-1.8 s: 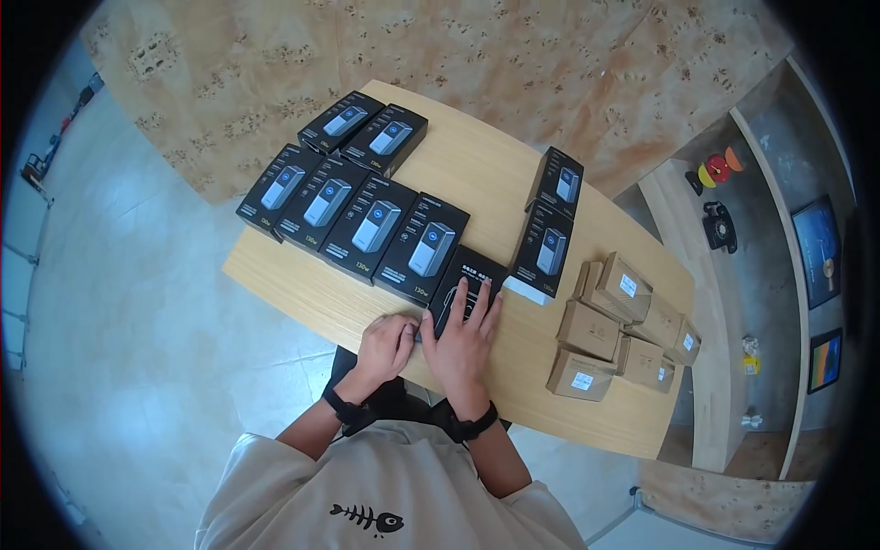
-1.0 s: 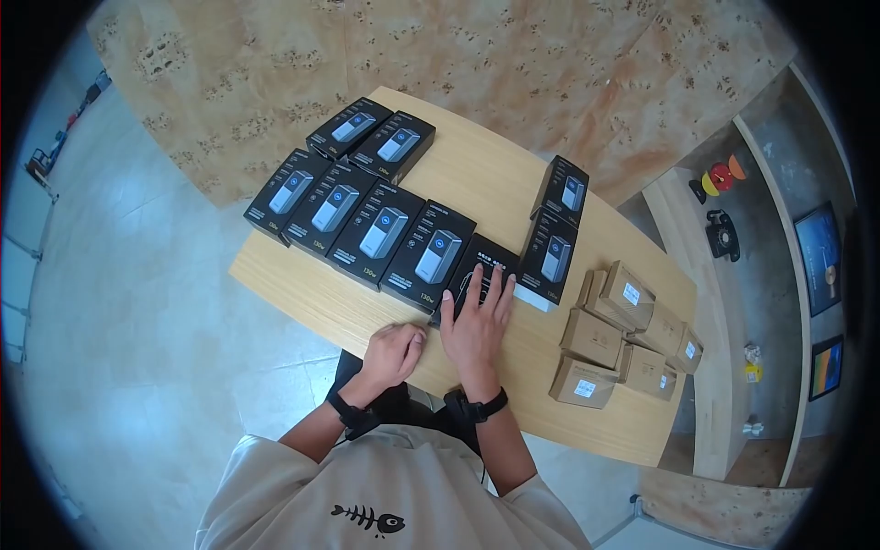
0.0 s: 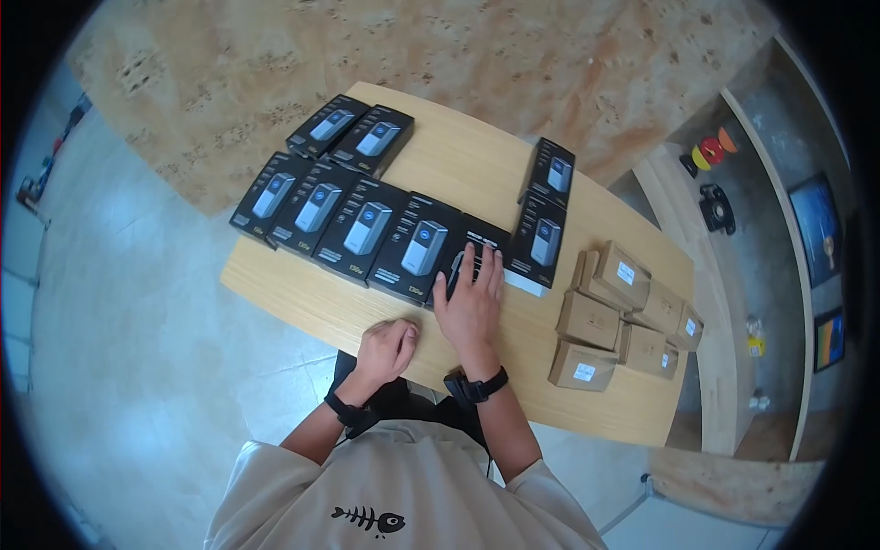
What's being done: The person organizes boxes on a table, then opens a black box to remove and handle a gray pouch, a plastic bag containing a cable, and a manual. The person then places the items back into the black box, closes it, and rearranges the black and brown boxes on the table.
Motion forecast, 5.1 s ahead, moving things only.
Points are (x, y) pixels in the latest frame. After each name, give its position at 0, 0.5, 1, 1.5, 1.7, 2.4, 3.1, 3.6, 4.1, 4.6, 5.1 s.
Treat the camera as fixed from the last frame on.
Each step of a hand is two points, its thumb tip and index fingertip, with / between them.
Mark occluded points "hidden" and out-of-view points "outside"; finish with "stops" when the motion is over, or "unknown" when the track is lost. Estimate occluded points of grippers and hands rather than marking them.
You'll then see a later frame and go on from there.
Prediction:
black inner box with robot face drawing: (469, 263) (470, 269) (470, 269) (470, 269) (470, 269) (454, 303) (438, 348) (446, 348) (447, 349) (443, 349) (442, 354)
black product box sleeve with charger picture: (538, 242) (543, 242) (536, 317) (544, 317) (544, 318) (542, 316) (537, 285) (532, 282) (514, 274) (513, 279) (510, 284)
left hand: (410, 331)/(411, 333) (410, 331)/(410, 335) (410, 333)/(412, 335) (414, 335)/(415, 338) (460, 329)/(468, 301) (460, 369)/(469, 329) (431, 409)/(449, 379) stops
right hand: (443, 276)/(473, 247) (519, 282)/(538, 257) (496, 367)/(519, 336) (510, 366)/(535, 341) (515, 366)/(537, 341) (517, 365)/(533, 338) (513, 332)/(528, 306) (530, 299)/(561, 280) (531, 258)/(553, 248) (550, 254)/(552, 256) (552, 256)/(546, 258)

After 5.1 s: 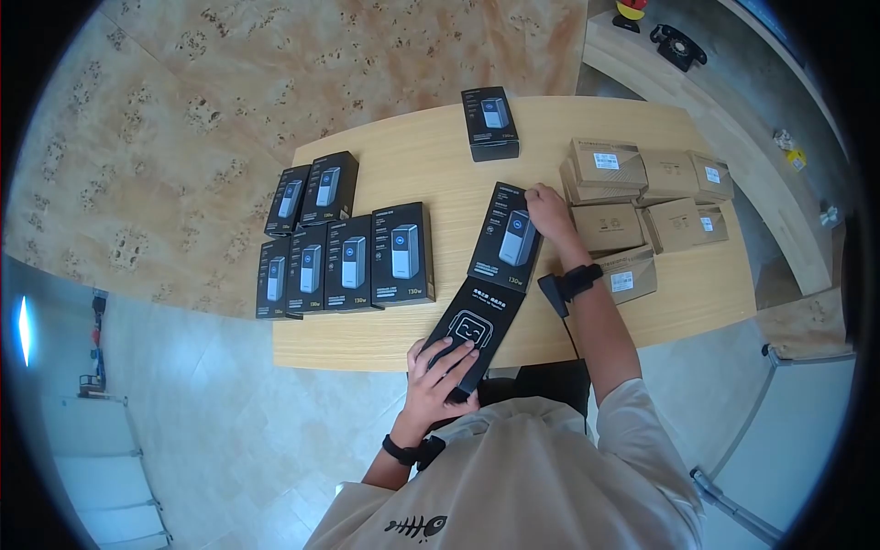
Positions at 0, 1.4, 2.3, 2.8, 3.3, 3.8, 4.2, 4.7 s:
black product box sleeve with charger picture: (507, 236) (509, 235) (515, 237) (499, 269) (466, 294) (506, 273) (501, 264) (451, 196)
left hand: (473, 387)/(476, 356) (479, 392)/(471, 374) (477, 404)/(473, 386) (499, 391)/(502, 373) (503, 362)/(501, 332) (525, 339)/(526, 304) (364, 300)/(357, 294) (287, 194)/(264, 193)
right hand: (528, 188)/(529, 193) (542, 194)/(539, 204) (541, 204)/(533, 214) (531, 220)/(519, 226) (501, 251)/(487, 243) (518, 247)/(537, 213) (503, 280)/(507, 243) (463, 193)/(446, 174)

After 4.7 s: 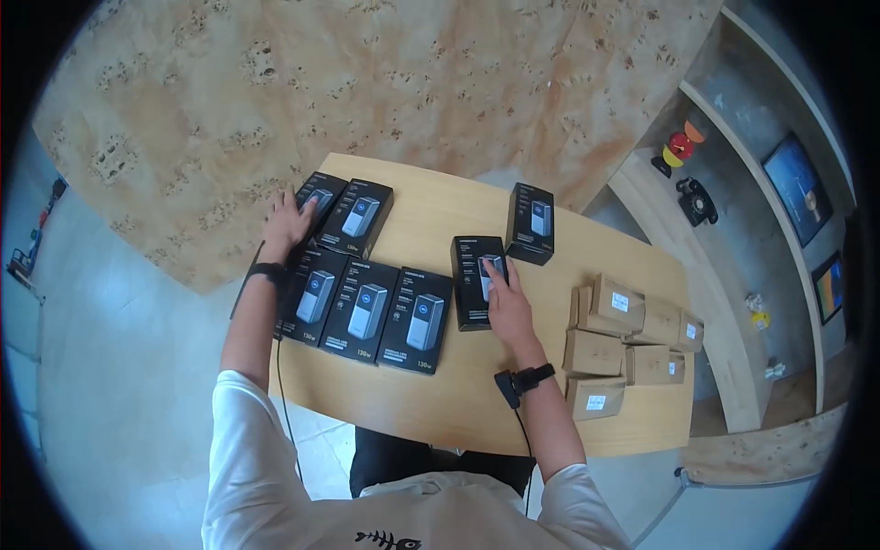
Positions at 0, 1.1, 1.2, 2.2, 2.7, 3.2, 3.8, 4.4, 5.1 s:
black product box sleeve with charger picture: (480, 282) (416, 224) (404, 225) stops
black product box sleeve with charger picture: (531, 223) (531, 223) (531, 223) (531, 223) (531, 223) (532, 255) (511, 397) (488, 397) (481, 408)
left hand: (312, 200)/(285, 185) (300, 220)/(281, 225) (300, 220)/(280, 226) (291, 256)/(263, 265) (290, 257)/(261, 262) (285, 258)/(263, 266) (429, 403)/(430, 388) (473, 436)/(466, 402) (468, 442)/(466, 405)
right hand: (496, 287)/(488, 262) (414, 232)/(429, 203) (407, 241)/(418, 212) (427, 301)/(448, 271) (473, 260)/(508, 234) (511, 307)/(534, 272) (511, 461)/(527, 437) (524, 412)/(535, 399) (530, 378)/(528, 382)

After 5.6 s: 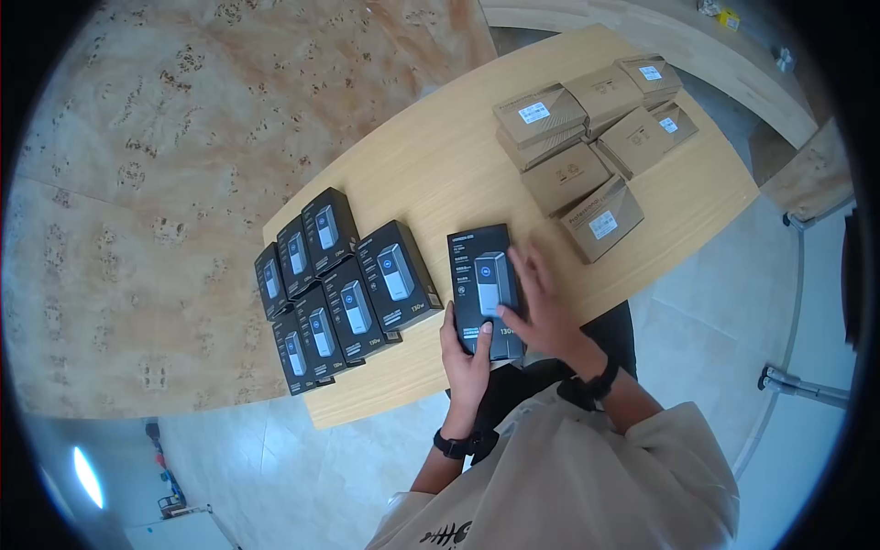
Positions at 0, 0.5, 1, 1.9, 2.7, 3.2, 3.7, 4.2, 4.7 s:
black product box sleeve with charger picture: (485, 290) (473, 281) (471, 281) (478, 273) (479, 272) (475, 272) (479, 264) (475, 260) (472, 231)
black inner box with robot face drawing: hidden hidden hidden hidden hidden (485, 337) (483, 329) (479, 325) (478, 311)
right hand: (503, 304)/(518, 248) (496, 293)/(489, 251) (495, 290)/(487, 248) (450, 275)/(449, 225) (448, 237)/(452, 195) (445, 290)/(465, 222) (443, 281)/(465, 210) (441, 276)/(461, 206) (436, 251)/(457, 183)

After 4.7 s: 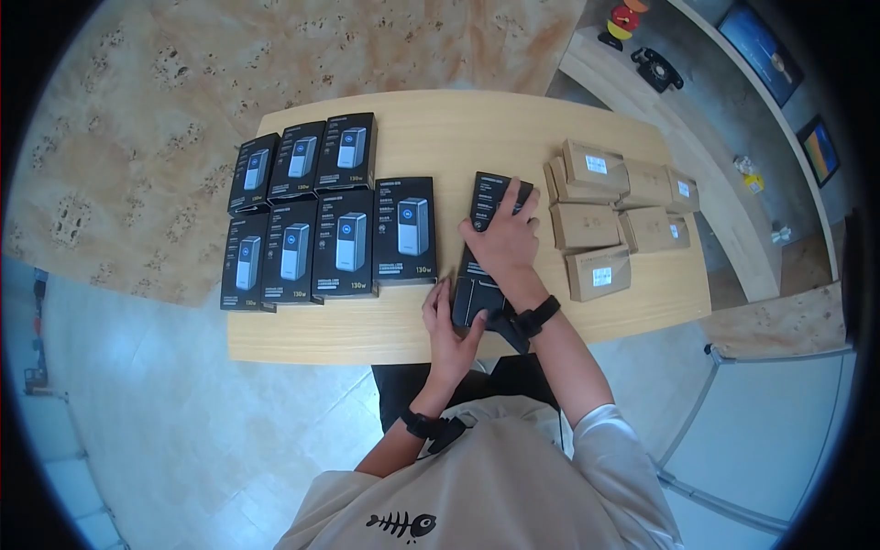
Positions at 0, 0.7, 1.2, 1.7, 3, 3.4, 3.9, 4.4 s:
black product box sleeve with charger picture: (496, 227) (512, 149) stops
black inner box with robot face drawing: (480, 300) (487, 274) (489, 275) (499, 281) (508, 281) (506, 279) (505, 279) (495, 278)
left hand: (480, 314)/(445, 279) (485, 315)/(449, 280) (482, 334)/(452, 282) (486, 335)/(462, 291) (460, 321)/(453, 334) (458, 318)/(456, 314) (463, 319)/(451, 292) (464, 318)/(454, 298)
right hand: (466, 228)/(519, 181) (482, 137)/(526, 104) (517, 269)/(536, 238) (523, 323)/(537, 290) (542, 325)/(568, 292) (543, 323)/(551, 300) (531, 325)/(547, 295) (510, 337)/(516, 316)

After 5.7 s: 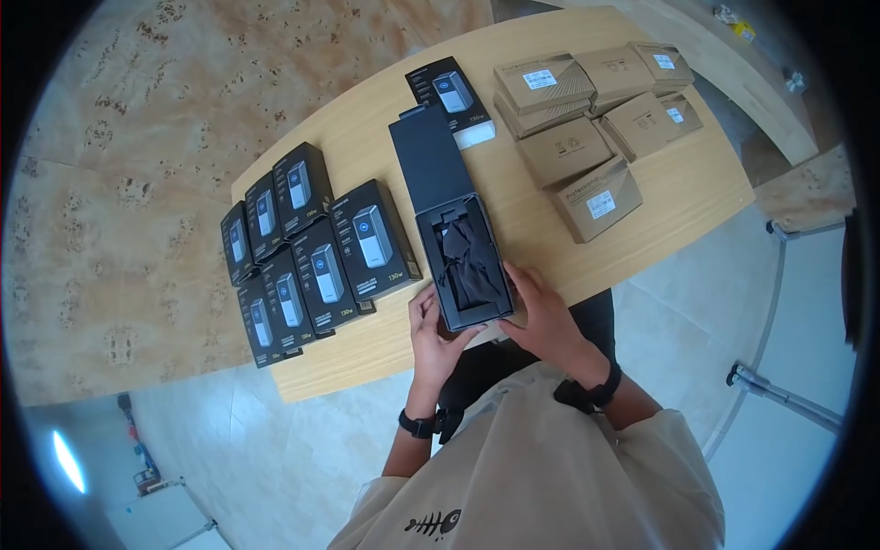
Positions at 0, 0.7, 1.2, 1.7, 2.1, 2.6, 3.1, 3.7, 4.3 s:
gray fabric pouch: (469, 261) (469, 261) (469, 261) (461, 256) (460, 253) (447, 269) (459, 277) (401, 325) (398, 339)
left hand: (482, 327)/(448, 287) (480, 327)/(451, 291) (471, 337)/(420, 296) (440, 344)/(426, 323) (442, 330)/(433, 311) (452, 304)/(421, 271) (419, 295)/(424, 289) (353, 313)/(345, 304) (371, 356)/(365, 361)
right hand: (502, 321)/(509, 259) (504, 320)/(506, 263) (513, 305)/(507, 258) (453, 274)/(452, 238) (456, 261)/(450, 232) (457, 273)/(460, 254) (490, 228)/(495, 212) (429, 317)/(428, 308) (416, 329)/(414, 314)

